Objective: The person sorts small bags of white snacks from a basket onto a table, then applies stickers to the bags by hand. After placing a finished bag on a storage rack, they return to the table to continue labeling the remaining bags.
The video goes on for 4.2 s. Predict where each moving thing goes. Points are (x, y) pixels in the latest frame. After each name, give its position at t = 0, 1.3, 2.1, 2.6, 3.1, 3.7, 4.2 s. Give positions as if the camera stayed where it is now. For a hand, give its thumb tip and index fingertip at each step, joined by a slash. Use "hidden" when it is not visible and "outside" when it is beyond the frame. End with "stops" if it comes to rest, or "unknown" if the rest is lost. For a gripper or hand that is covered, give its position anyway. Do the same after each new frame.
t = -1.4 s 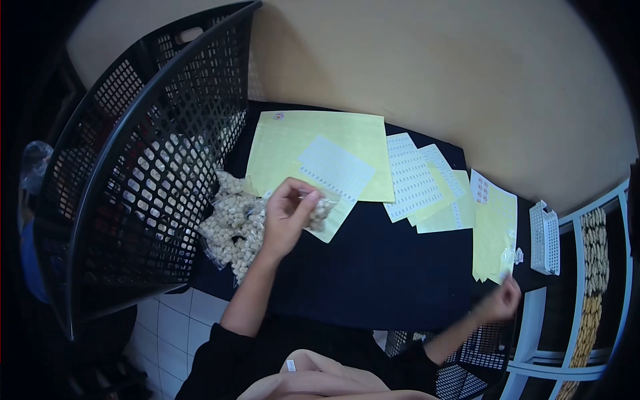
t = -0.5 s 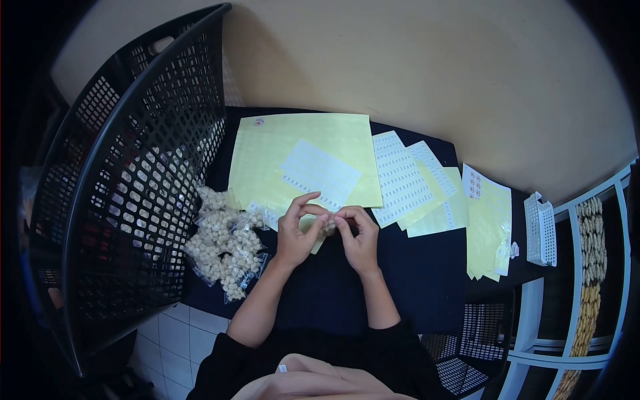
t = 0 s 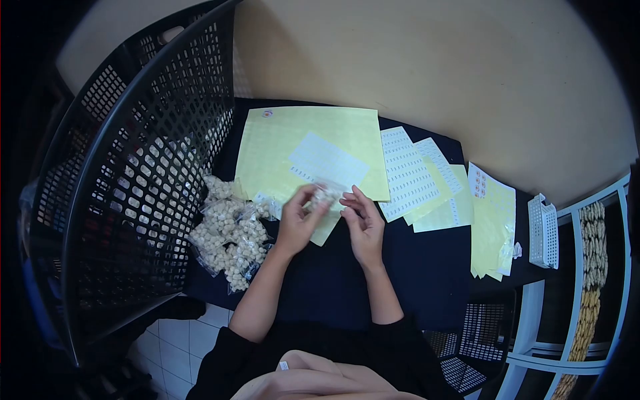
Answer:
small clear bag of white snacks: (322, 198) (297, 189) (334, 216) (335, 215) (337, 217) (336, 219) (497, 293)
left hand: (327, 207)/(323, 186) (289, 185)/(291, 179) (341, 214)/(338, 204) (341, 216)/(344, 204) (340, 215)/(344, 207) (336, 213)/(341, 211) (239, 193)/(233, 170)
right hand: (343, 209)/(345, 197) (327, 227)/(327, 224) (347, 212)/(345, 207) (346, 212)/(347, 206) (344, 214)/(349, 209) (344, 216)/(360, 199) (504, 301)/(508, 301)

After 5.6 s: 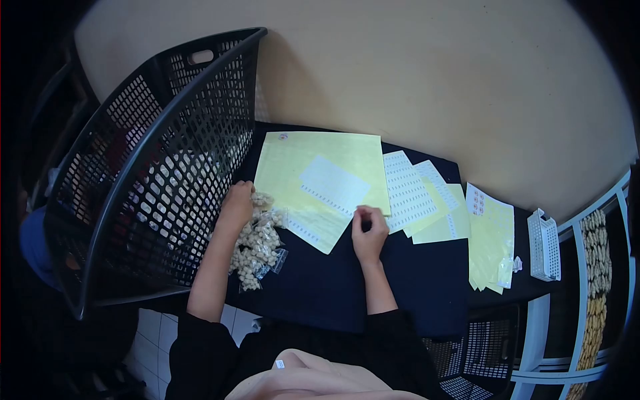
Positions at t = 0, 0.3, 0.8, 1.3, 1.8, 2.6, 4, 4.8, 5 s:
small clear bag of white snacks: (257, 200) (305, 216) (343, 210) (338, 222) (334, 223) (340, 215) (274, 198) (292, 200) (303, 204)
left hand: (249, 199)/(250, 193) (298, 210)/(294, 209) (340, 211)/(340, 207) (339, 211)/(340, 212) (339, 212)/(339, 211) (332, 207)/(332, 207) (256, 191)/(261, 190) (279, 192)/(278, 190) (293, 194)/(292, 192)
right hand: (359, 212)/(362, 208) (341, 219)/(352, 207) (347, 214)/(356, 207) (348, 214)/(348, 210) (345, 215)/(346, 213) (349, 213)/(350, 212) (316, 241)/(324, 229) (318, 240)/(322, 237) (326, 234)/(329, 233)

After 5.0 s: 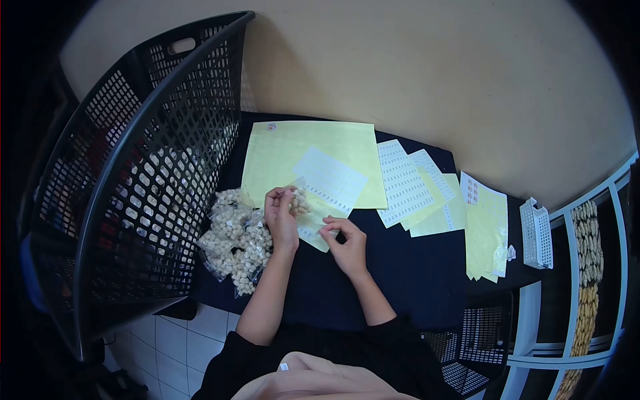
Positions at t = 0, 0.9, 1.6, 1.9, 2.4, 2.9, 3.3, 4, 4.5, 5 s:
small clear bag of white snacks: (297, 201) (345, 226) (338, 225) (444, 244) hidden hidden hidden hidden hidden hidden
small clear bag of white snacks: hidden hidden hidden hidden (262, 202) (277, 195) (331, 217) (337, 222) (338, 221) (284, 191)
left hand: (286, 191)/(284, 188) (338, 213)/(337, 210) (341, 217)/(331, 206) (300, 206)/(287, 174) (269, 207)/(264, 198) (263, 181)/(273, 175) (328, 203)/(329, 200) (339, 214)/(337, 211) (333, 210)/(336, 207) (261, 187)/(267, 186)
right hand: (323, 232)/(326, 230) (347, 218)/(352, 217) (348, 216)/(362, 206) (450, 245)/(455, 244) (426, 349)/(428, 348) (515, 310)/(518, 311) (338, 209)/(342, 198) (345, 215)/(347, 213) (351, 215)/(351, 213) (309, 238)/(317, 218)

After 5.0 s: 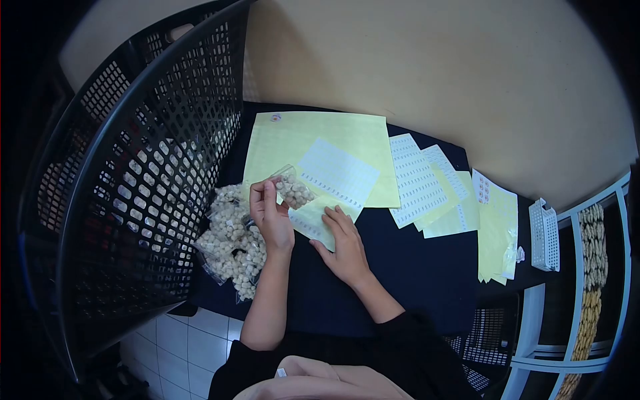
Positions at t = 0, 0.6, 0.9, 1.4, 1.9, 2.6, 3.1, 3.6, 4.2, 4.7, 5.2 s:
small clear bag of white snacks: (291, 188) (291, 190) (291, 191) (293, 191) (314, 194) (358, 221) (358, 222) (349, 223) (519, 278) hidden hidden
small white sticker: hidden hidden hidden hidden (344, 212) (360, 211) hidden hidden hidden hidden hidden
left hand: (265, 183)/(272, 183) (263, 184)/(272, 182) (264, 184)/(272, 182) (267, 184)/(275, 182) (288, 181)/(296, 184) (354, 210)/(355, 209) (358, 215)/(357, 211) (354, 216)/(352, 212) (260, 231)/(257, 214) (268, 272)/(276, 248) (275, 272)/(288, 251)
right hand: (317, 239)/(326, 218) (318, 237)/(324, 223) (318, 240)/(323, 225) (318, 240)/(325, 231) (343, 221)/(343, 219) (366, 213)/(367, 209) (363, 215)/(369, 214) (360, 217)/(374, 198) (522, 286)/(532, 285) (426, 349)/(428, 351) (503, 263)/(512, 259)

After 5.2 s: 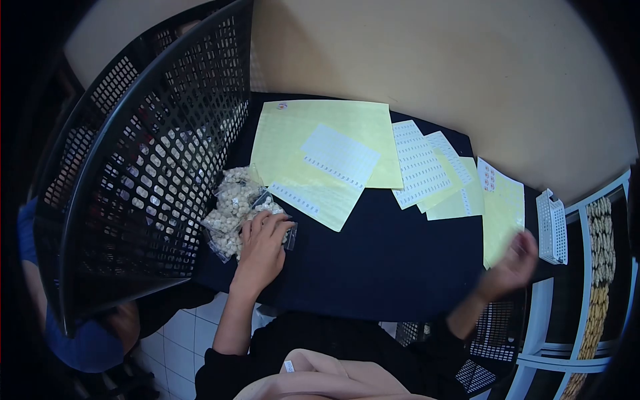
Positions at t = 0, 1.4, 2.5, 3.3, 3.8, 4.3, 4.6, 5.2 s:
small clear bag of white snacks: (283, 235) (335, 199) (326, 202) (268, 176) (303, 184) (337, 195) (339, 199) (343, 196)
left hand: (277, 247)/(290, 225) (337, 196)/(336, 190) (324, 191)/(322, 190) (244, 171)/(248, 166) (287, 172)/(292, 173) (324, 184)/(326, 188) (327, 186)/(329, 190) (340, 194)/(328, 176)
right hand: (505, 239)/(515, 235) (345, 195)/(347, 191) (338, 201)/(342, 198) (316, 215)/(320, 206) (339, 192)/(337, 189) (345, 194)/(345, 187) (345, 194)/(345, 188) (346, 195)/(350, 190)

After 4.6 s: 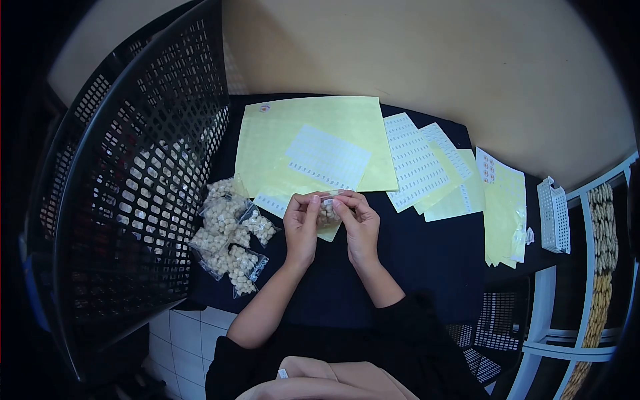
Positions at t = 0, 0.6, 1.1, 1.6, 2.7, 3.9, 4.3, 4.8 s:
small clear bag of white snacks: (327, 212) (331, 209) (325, 214) (516, 245) hidden hidden hidden hidden
small clear bag of white snacks: (260, 226) (260, 226) (260, 226) (260, 226) (270, 227) (304, 189) (257, 172) (256, 173)
left hand: (314, 198)/(317, 202) (328, 206)/(314, 187) (320, 207)/(293, 181) (254, 227)/(248, 200) (272, 225)/(265, 188) (289, 182)/(290, 184) (227, 170)/(236, 171) (229, 170)/(238, 173)
right hand: (334, 205)/(334, 198) (336, 205)/(339, 199) (330, 207)/(343, 185) (516, 249)/(529, 244) (494, 217)/(501, 211) (328, 206)/(332, 190) (303, 225)/(309, 203) (305, 228)/(308, 214)

